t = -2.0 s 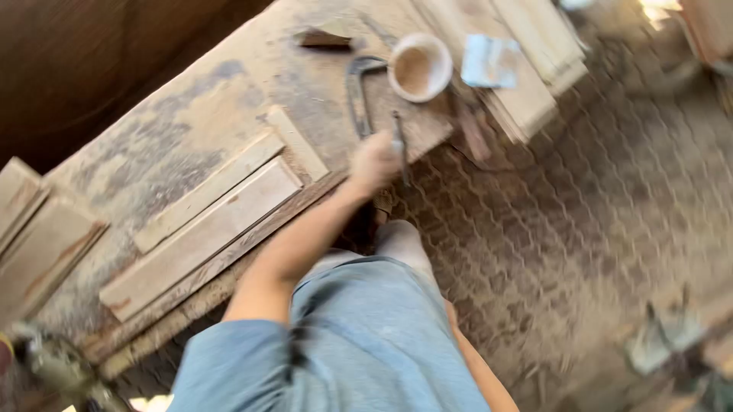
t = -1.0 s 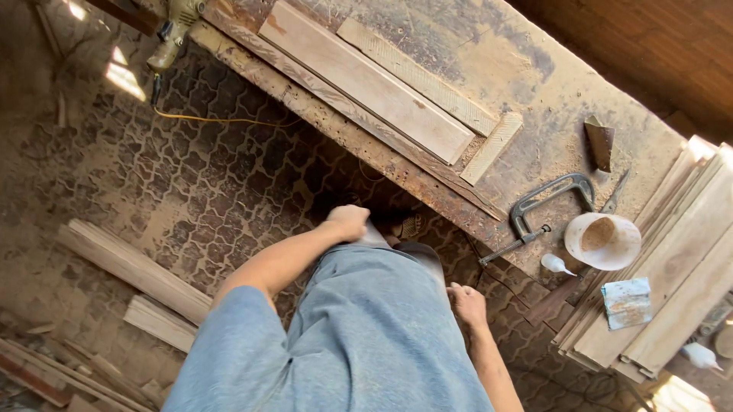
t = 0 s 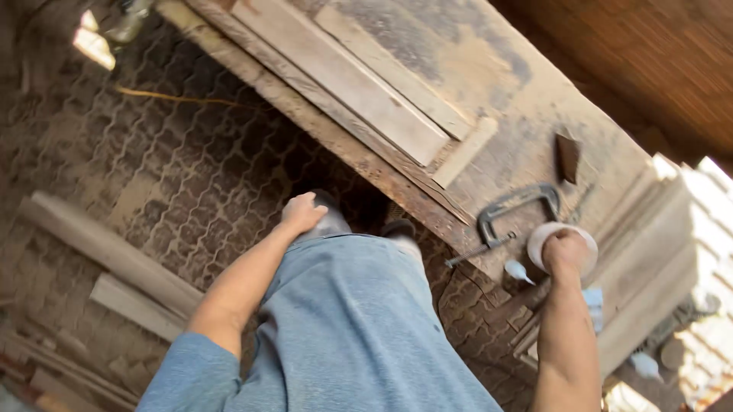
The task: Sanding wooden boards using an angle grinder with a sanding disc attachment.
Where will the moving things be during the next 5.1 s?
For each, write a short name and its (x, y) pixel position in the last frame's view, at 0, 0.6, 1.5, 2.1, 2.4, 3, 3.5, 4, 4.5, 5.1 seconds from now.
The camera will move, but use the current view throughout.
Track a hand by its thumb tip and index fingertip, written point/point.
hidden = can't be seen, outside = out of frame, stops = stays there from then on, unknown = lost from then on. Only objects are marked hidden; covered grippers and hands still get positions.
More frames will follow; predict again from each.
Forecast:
angle grinder with yellow sanding disc: (133, 18) (133, 18) (133, 18) (133, 18) (133, 18) outside (256, 79) (341, 125) (412, 164) (439, 174)
left hand: (323, 210)/(315, 199) (290, 188)/(285, 190) (230, 175)/(227, 184) (222, 160)/(217, 170) (208, 142)/(203, 149) (215, 15)/outside (249, 113)/(272, 111) (316, 185)/(306, 203) (365, 208)/(350, 212) (381, 212)/(366, 216)
right hand: (555, 240)/(552, 239) (456, 165)/(458, 170) (268, 104)/(291, 64) (290, 119)/(324, 85) (238, 69)/(273, 41) (368, 187)/(372, 194) (266, 131)/(276, 115) (313, 143)/(329, 142) (379, 168)/(391, 169) (402, 174)/(413, 176)

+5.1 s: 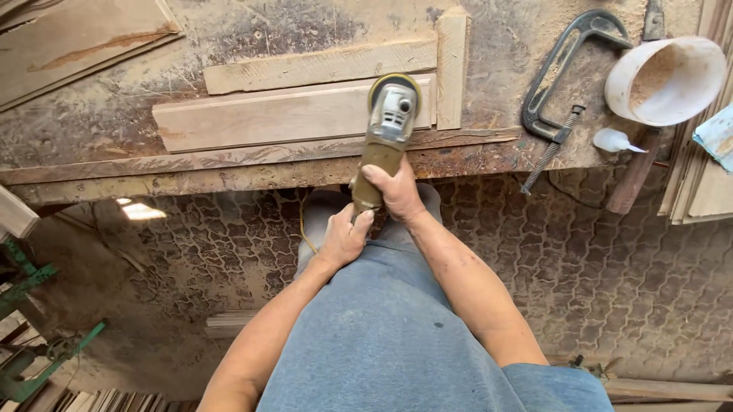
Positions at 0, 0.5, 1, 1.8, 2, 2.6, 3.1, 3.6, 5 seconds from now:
angle grinder with yellow sanding disc: (384, 152) (386, 145) (264, 164) (207, 168) (312, 135) (265, 147) (94, 188) (204, 149) (68, 203)
left hand: (373, 212)/(365, 220) (376, 202)/(368, 208) (291, 217)/(294, 226) (243, 213)/(258, 231) (320, 193)/(318, 198) (284, 198)/(290, 208) (166, 224)/(194, 237) (242, 202)/(250, 222) (134, 237)/(167, 253)
right hand: (354, 165)/(371, 148) (365, 158)/(376, 147) (278, 176)/(286, 163) (220, 179)/(234, 156) (315, 145)/(324, 130) (281, 150)/(289, 137) (110, 203)/(127, 177) (199, 162)/(221, 140) (96, 216)/(112, 191)

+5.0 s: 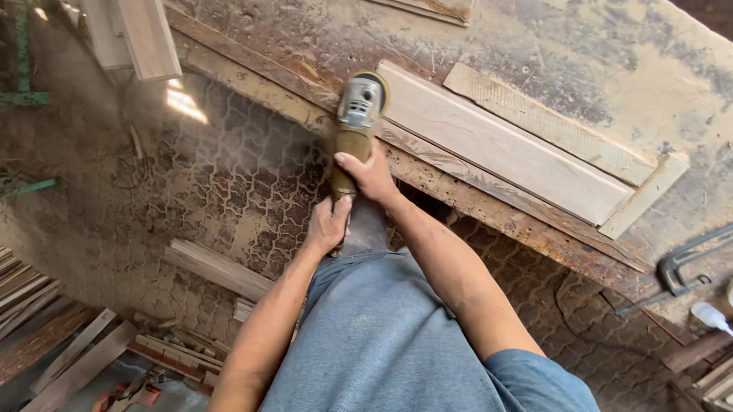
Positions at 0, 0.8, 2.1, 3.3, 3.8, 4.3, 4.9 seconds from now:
angle grinder with yellow sanding disc: (354, 143) (394, 170) (368, 159) (540, 221) (369, 143) (390, 149) (351, 147)
left hand: (352, 196)/(351, 221) (385, 225)/(369, 245) (360, 214)/(345, 224) (515, 261)/(482, 250) (355, 195)/(344, 210) (354, 203)/(355, 215) (342, 199)/(333, 217)
right hand: (328, 156)/(344, 140) (374, 184)/(388, 170) (348, 177)/(358, 161) (527, 222)/(530, 212) (343, 159)/(357, 141) (386, 158)/(388, 160) (331, 162)/(342, 151)

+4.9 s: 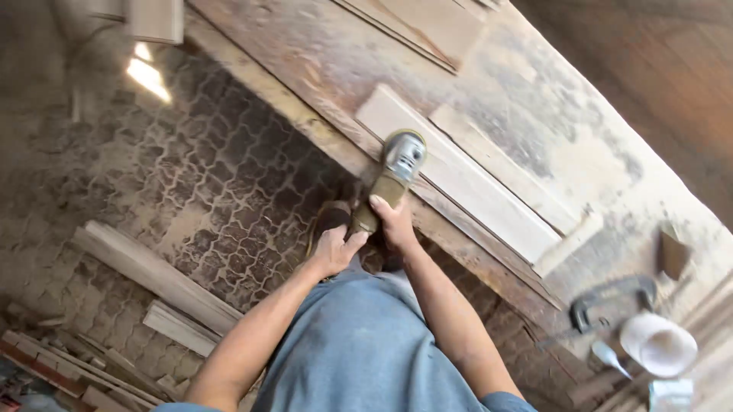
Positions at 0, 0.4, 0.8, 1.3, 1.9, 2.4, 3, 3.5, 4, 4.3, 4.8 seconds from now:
angle grinder with yellow sanding disc: (388, 187) (434, 196) (422, 179) (541, 255) (357, 151) (510, 250) (512, 238) (473, 223) (513, 276) (495, 265) (456, 207)
pale grooved wooden board: (458, 174) (458, 174) (458, 174) (458, 174) (458, 174) (458, 174) (458, 174) (458, 174) (501, 169) (483, 176) outside
left hand: (374, 232)/(356, 246) (403, 239)/(381, 244) (407, 225)/(392, 250) (520, 281)/(483, 271) (341, 197)/(340, 225) (474, 282)/(448, 273) (516, 281)/(521, 250) (451, 218)/(437, 193) (494, 127)/(481, 92) (473, 169)/(456, 138) outside/(214, 8)
right hand: (371, 197)/(377, 189) (416, 208)/(420, 202) (405, 192)/(413, 179) (532, 256)/(525, 249) (339, 161)/(353, 152) (498, 251)/(496, 244) (497, 244)/(498, 227) (486, 211)/(487, 210) (532, 278)/(528, 267) (518, 266)/(507, 254) (478, 204)/(475, 195)

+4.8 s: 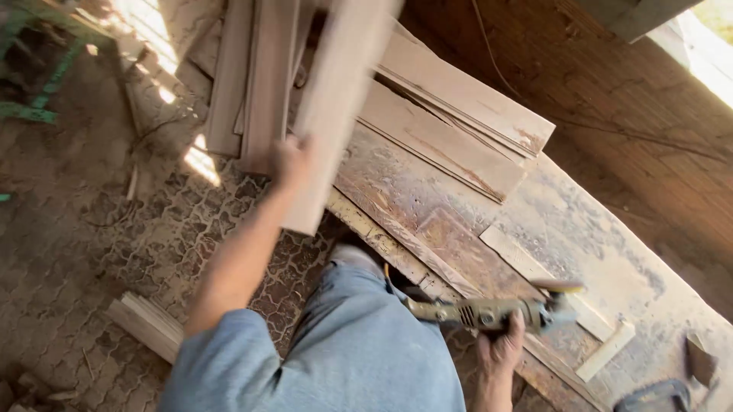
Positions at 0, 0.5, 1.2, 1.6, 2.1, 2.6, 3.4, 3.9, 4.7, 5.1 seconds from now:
angle grinder with yellow sanding disc: (495, 314) (469, 273) (449, 317) (505, 376) outside (526, 347) (570, 369) (579, 383) (583, 375) (560, 350)
pale grooved wooden board: (338, 97) (297, 148) stops
wooden board with brown streak: (435, 142) (415, 96) (448, 152) (523, 255) (549, 299) (564, 303) stops
left hand: (308, 137)/(307, 145) (361, 91)/(358, 71) (415, 137)/(394, 130) (515, 245)/(506, 221) (543, 295)/(545, 278) (482, 388)/(474, 366) (534, 392)/(513, 394) (545, 408)/outside (548, 399)/(523, 394) (529, 383)/(502, 381)
right hand: (516, 313)/(512, 304) (491, 278)/(490, 272) (468, 330)/(469, 323) (525, 389)/(525, 377) outside/(563, 411) (531, 357)/(527, 339) (573, 376)/(573, 365) (579, 387)/(579, 378) (587, 374)/(580, 365) (553, 354)/(552, 346)

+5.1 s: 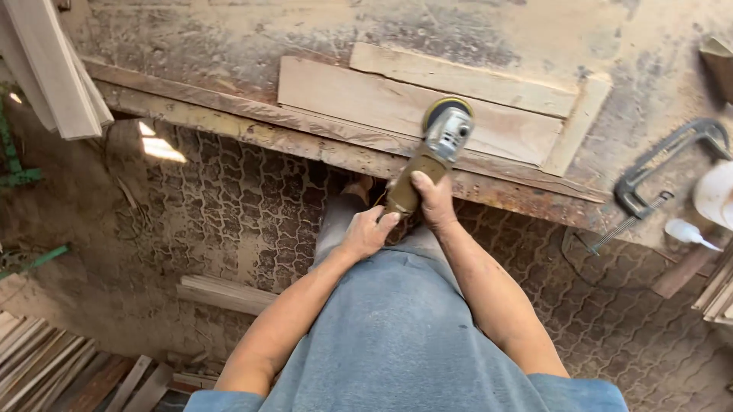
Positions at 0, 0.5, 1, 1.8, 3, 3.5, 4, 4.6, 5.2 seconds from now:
angle grinder with yellow sanding disc: (427, 164) (279, 159) (289, 207) (304, 214) (252, 182) (288, 211) (316, 217) (315, 201) (360, 184)
wooden board with brown streak: (415, 111) (415, 111) (419, 97) (547, 98) (488, 103) (488, 103) (490, 124) (473, 146) (497, 173)
left hand: (400, 216)/(386, 224) (244, 204)/(248, 182) (302, 221)/(285, 191) (324, 230)/(297, 210) (276, 169)/(240, 172) (297, 220)/(288, 185) (310, 220)/(322, 192) (314, 196)/(334, 178) (360, 181)/(385, 169)
right hand: (407, 173)/(412, 164) (267, 192)/(291, 164) (464, 113)/(490, 95) (541, 111)/(540, 114) (322, 233)/(326, 204) (399, 187)/(403, 184) (413, 155)/(412, 166) (426, 171)/(424, 172) (461, 199)/(451, 201)

